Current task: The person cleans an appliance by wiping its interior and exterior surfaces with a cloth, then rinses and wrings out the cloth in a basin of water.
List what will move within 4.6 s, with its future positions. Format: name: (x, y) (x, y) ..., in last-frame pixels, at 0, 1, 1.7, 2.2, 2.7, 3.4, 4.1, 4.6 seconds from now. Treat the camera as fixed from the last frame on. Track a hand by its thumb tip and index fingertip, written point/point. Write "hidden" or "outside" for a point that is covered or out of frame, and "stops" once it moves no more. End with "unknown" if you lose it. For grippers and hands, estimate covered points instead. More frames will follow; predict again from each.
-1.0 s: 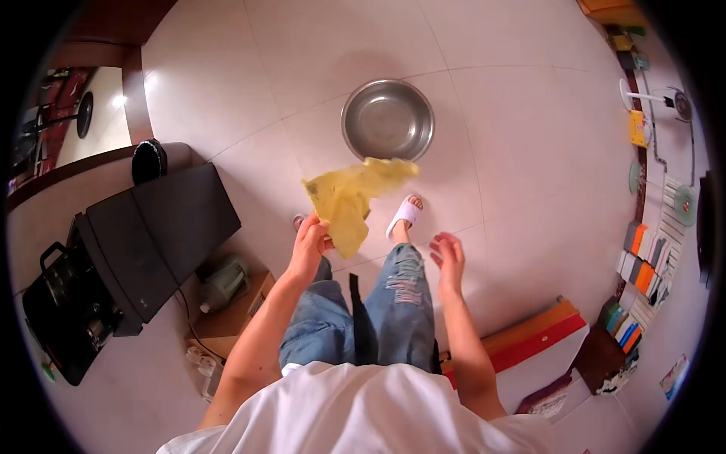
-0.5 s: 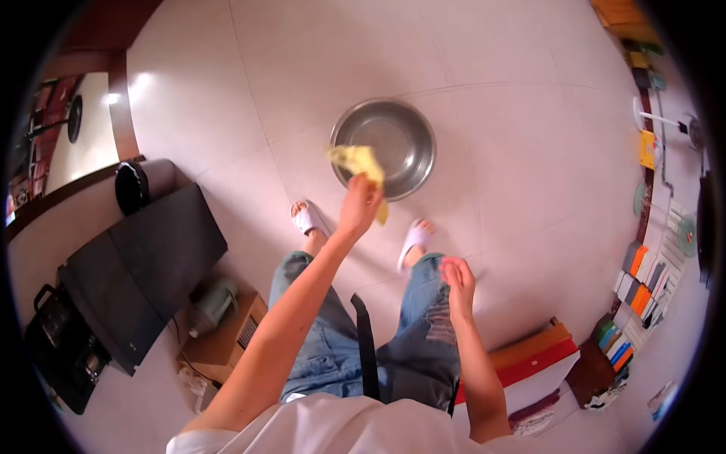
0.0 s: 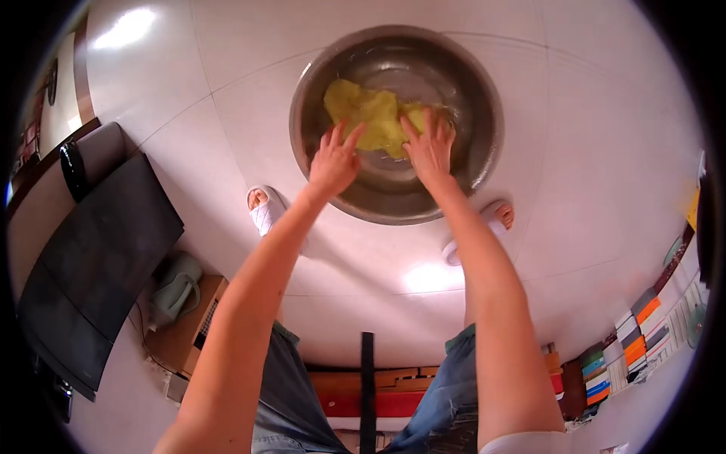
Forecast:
yellow cloth: (383, 119) (389, 135) (391, 181) (380, 175) (395, 173) hidden hidden (396, 430)
left hand: (355, 157)/(360, 125) (380, 163)/(377, 141) (396, 199)/(390, 179) (398, 182)/(397, 183) (386, 186)/(385, 173) (377, 219)/(373, 215) (378, 422)/(378, 419) (383, 406)/(401, 410)
right hand: (412, 142)/(405, 115) (424, 145)/(411, 128) (410, 168)/(396, 161) (418, 173)/(412, 145) (401, 174)/(404, 165) (398, 214)/(400, 199) outside (348, 451)/(378, 438)

